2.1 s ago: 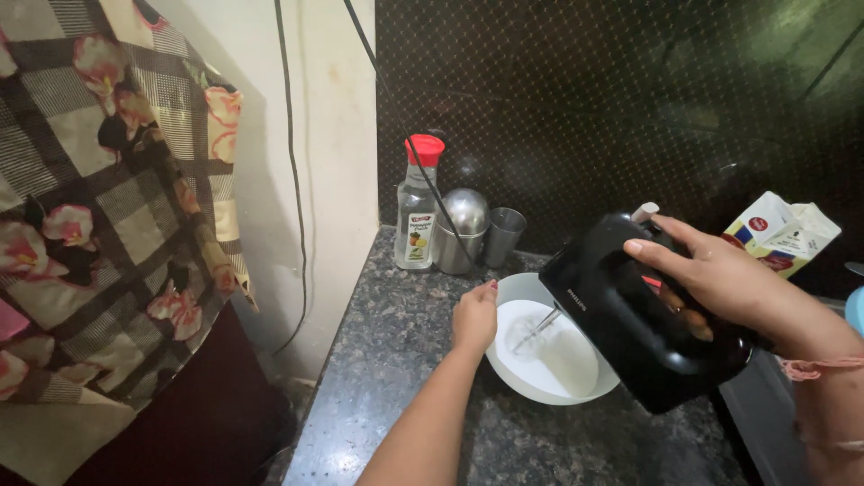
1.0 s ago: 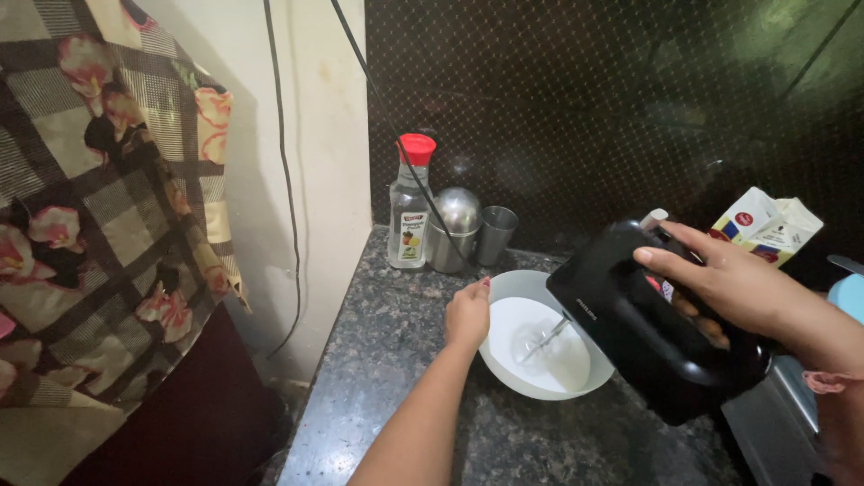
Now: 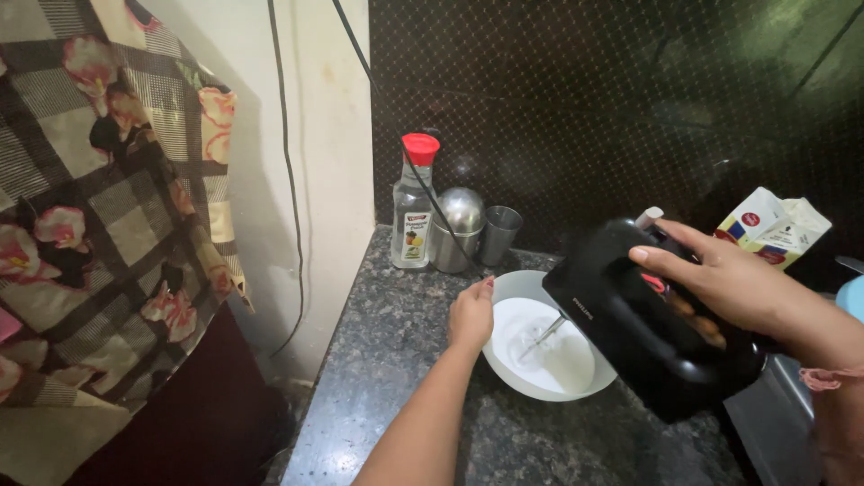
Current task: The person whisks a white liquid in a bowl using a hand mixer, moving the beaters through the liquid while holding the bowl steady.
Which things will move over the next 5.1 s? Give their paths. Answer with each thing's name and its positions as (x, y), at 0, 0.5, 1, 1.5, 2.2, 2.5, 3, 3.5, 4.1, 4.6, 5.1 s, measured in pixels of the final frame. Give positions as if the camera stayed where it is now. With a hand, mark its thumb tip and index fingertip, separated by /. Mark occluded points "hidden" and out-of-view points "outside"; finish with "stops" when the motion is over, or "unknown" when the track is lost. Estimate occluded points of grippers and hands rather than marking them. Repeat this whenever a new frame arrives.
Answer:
black electric hand mixer: (651, 317) (672, 329) (638, 317) (645, 318) (667, 327) (649, 316) (646, 312) (675, 331) (641, 310) (647, 315) (677, 329)
right hand: (632, 254)/(651, 236) (661, 264)/(672, 242) (622, 258)/(624, 235) (626, 255)/(645, 236) (655, 265)/(660, 239) (633, 256)/(644, 231) (632, 251)/(637, 234) (657, 263)/(654, 250) (622, 251)/(626, 226) (629, 255)/(635, 232) (661, 267)/(667, 245)

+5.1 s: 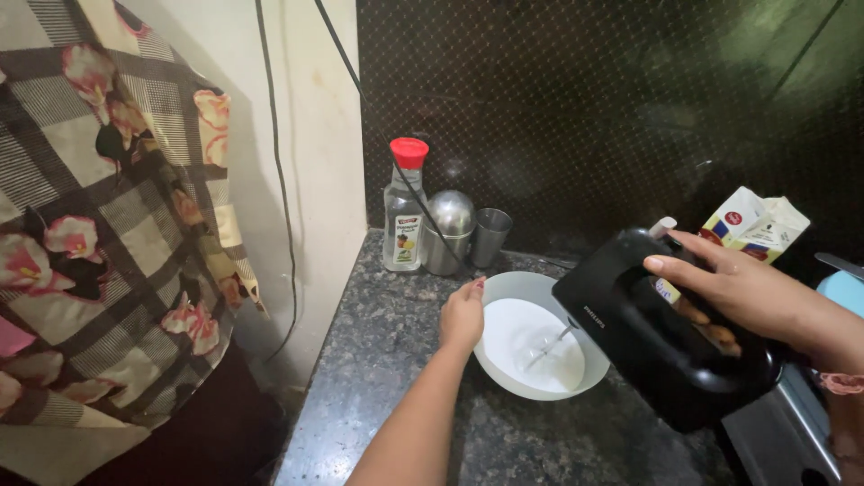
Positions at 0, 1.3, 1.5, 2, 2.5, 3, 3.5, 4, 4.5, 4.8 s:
black electric hand mixer: (664, 327) (640, 316) (654, 323) (649, 322) (620, 306) (644, 322) (657, 323) (626, 306) (640, 317) (664, 328)
right hand: (647, 265)/(653, 243) (630, 257)/(637, 235) (636, 261)/(640, 251) (632, 260)/(640, 270) (607, 249)/(613, 235) (625, 263)/(631, 251) (644, 263)/(646, 245) (607, 247)/(607, 237) (622, 255)/(629, 258) (652, 267)/(655, 245)

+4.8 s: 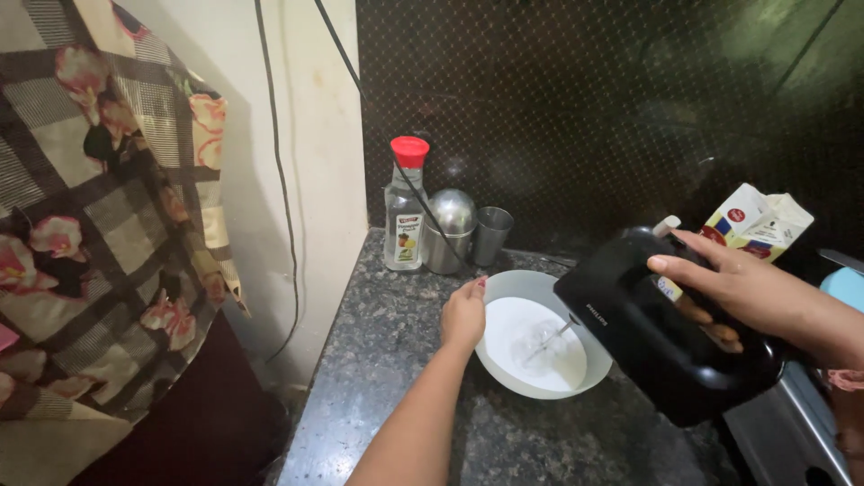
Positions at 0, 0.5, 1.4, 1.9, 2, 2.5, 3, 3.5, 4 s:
black electric hand mixer: (666, 325) (651, 318) (640, 315) (668, 328) (662, 328) (628, 310) (632, 313) (660, 324) (656, 313)
right hand: (653, 264)/(657, 242) (632, 256)/(637, 261) (624, 257)/(630, 253) (654, 267)/(666, 249) (657, 268)/(669, 239) (616, 252)/(614, 236) (612, 256)/(619, 245) (643, 265)/(646, 246) (642, 250)/(639, 239)

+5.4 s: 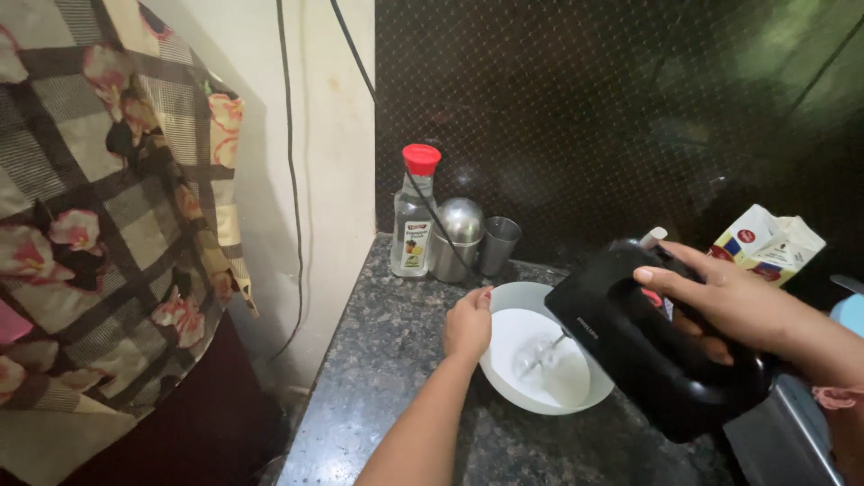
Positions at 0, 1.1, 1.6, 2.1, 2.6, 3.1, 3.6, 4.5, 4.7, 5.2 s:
black electric hand mixer: (656, 339) (667, 338) (648, 336) (655, 330) (648, 338) (680, 334) (687, 337) (663, 326) (651, 328) (659, 325)
left hand: (485, 293)/(487, 288) (482, 298)/(481, 295) (533, 273)/(526, 270) (708, 323)/(619, 262) (707, 318)/(636, 258) (513, 282)/(508, 265) (490, 308)/(487, 296) (484, 312)/(489, 296) stops
right hand: (639, 275)/(645, 262) (643, 277)/(639, 263) (644, 273)/(627, 249) (681, 241)/(631, 262) (658, 274)/(628, 252) (658, 285)/(657, 244) (651, 287)/(661, 246) (634, 278)/(651, 236) (622, 279)/(639, 235) (633, 278)/(653, 236)

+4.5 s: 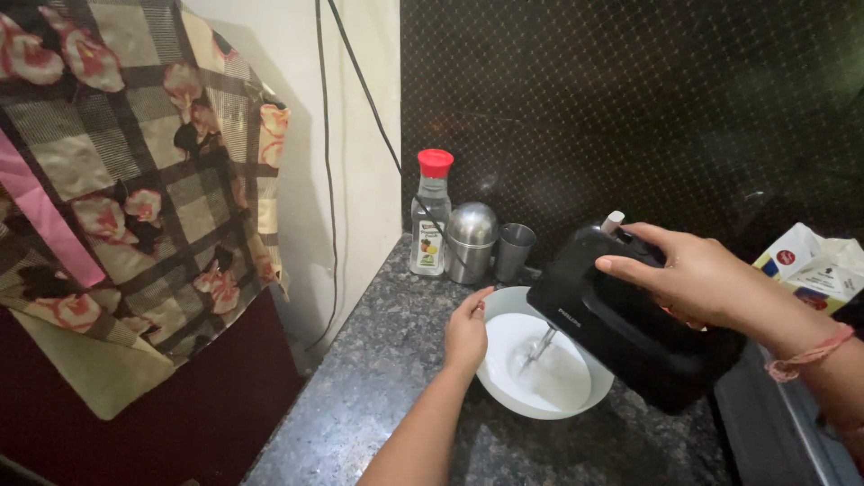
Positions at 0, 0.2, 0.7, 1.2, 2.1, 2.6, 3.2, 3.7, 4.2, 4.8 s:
black electric hand mixer: (633, 316) (618, 315) (632, 316) (645, 321) (613, 312) (645, 314) (618, 309) (658, 323) (614, 309) (661, 325)
right hand: (601, 265)/(632, 231) (586, 264)/(617, 229) (603, 266)/(636, 232) (608, 273)/(640, 235) (581, 267)/(608, 232) (613, 266)/(647, 232) (586, 262)/(611, 228) (629, 274)/(659, 242) (582, 261)/(612, 224) (630, 279)/(647, 252)

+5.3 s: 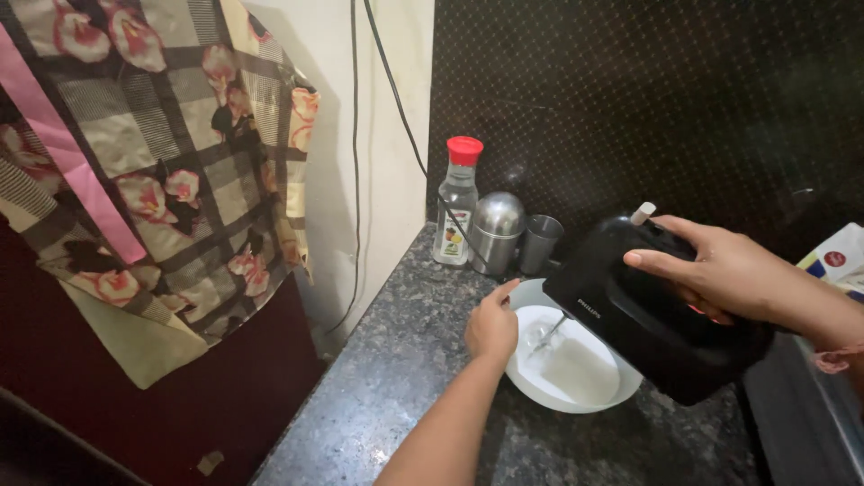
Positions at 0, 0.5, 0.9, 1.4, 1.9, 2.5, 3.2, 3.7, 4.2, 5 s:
black electric hand mixer: (655, 309) (687, 322) (698, 323) (661, 306) (703, 323) (665, 307) (701, 324) (665, 308) (681, 316) (669, 308)
right hand: (626, 260)/(659, 223) (654, 274)/(686, 238) (670, 270)/(699, 239) (633, 253)/(662, 221) (670, 269)/(686, 252) (644, 257)/(678, 219) (669, 270)/(683, 252) (642, 261)/(671, 224) (650, 269)/(665, 242) (638, 256)/(658, 231)

